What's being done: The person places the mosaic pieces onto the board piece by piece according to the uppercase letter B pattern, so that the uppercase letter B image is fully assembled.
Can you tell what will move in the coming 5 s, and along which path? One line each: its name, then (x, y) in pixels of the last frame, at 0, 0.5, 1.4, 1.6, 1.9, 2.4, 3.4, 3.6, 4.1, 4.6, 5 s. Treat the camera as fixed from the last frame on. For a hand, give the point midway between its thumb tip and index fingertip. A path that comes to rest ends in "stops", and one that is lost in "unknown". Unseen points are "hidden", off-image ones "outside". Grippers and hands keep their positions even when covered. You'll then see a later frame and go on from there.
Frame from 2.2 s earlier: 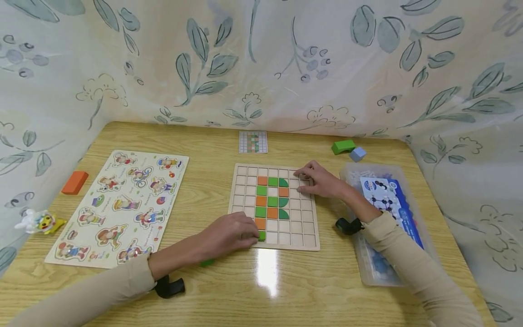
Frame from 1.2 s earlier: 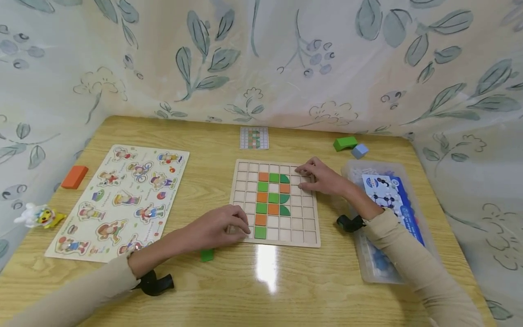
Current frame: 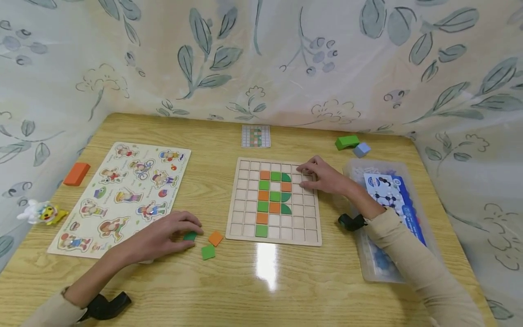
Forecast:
orange square tile: (216, 239) (216, 240) (233, 240) (254, 242) (275, 236) stops
left hand: (198, 240) (216, 244) (239, 246) (260, 248) (279, 242) (280, 240) (207, 239) (205, 252) (215, 264) stops

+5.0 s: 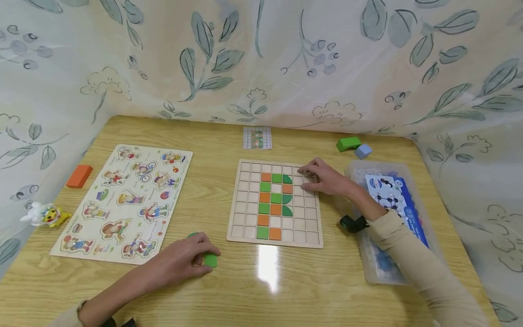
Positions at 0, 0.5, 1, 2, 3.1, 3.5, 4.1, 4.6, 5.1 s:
light green square tile: (210, 261) (217, 253) (261, 228) (287, 222) stops
left hand: (216, 263) (224, 255) (267, 233) (292, 226) (289, 228) (236, 220) (201, 239) stops

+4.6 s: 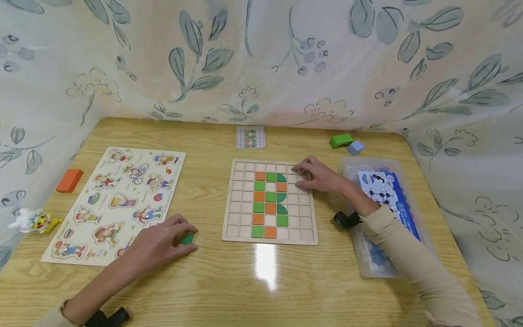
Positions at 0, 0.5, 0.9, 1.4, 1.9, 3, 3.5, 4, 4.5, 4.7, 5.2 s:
dark green quarter-circle tile: (187, 239) (188, 239) (187, 235) (187, 232) (190, 231) (251, 234) (247, 232) (259, 227) (283, 232) stops
left hand: (197, 243) (198, 243) (196, 238) (194, 236) (198, 235) (254, 239) (253, 242) (270, 235) (288, 237) stops

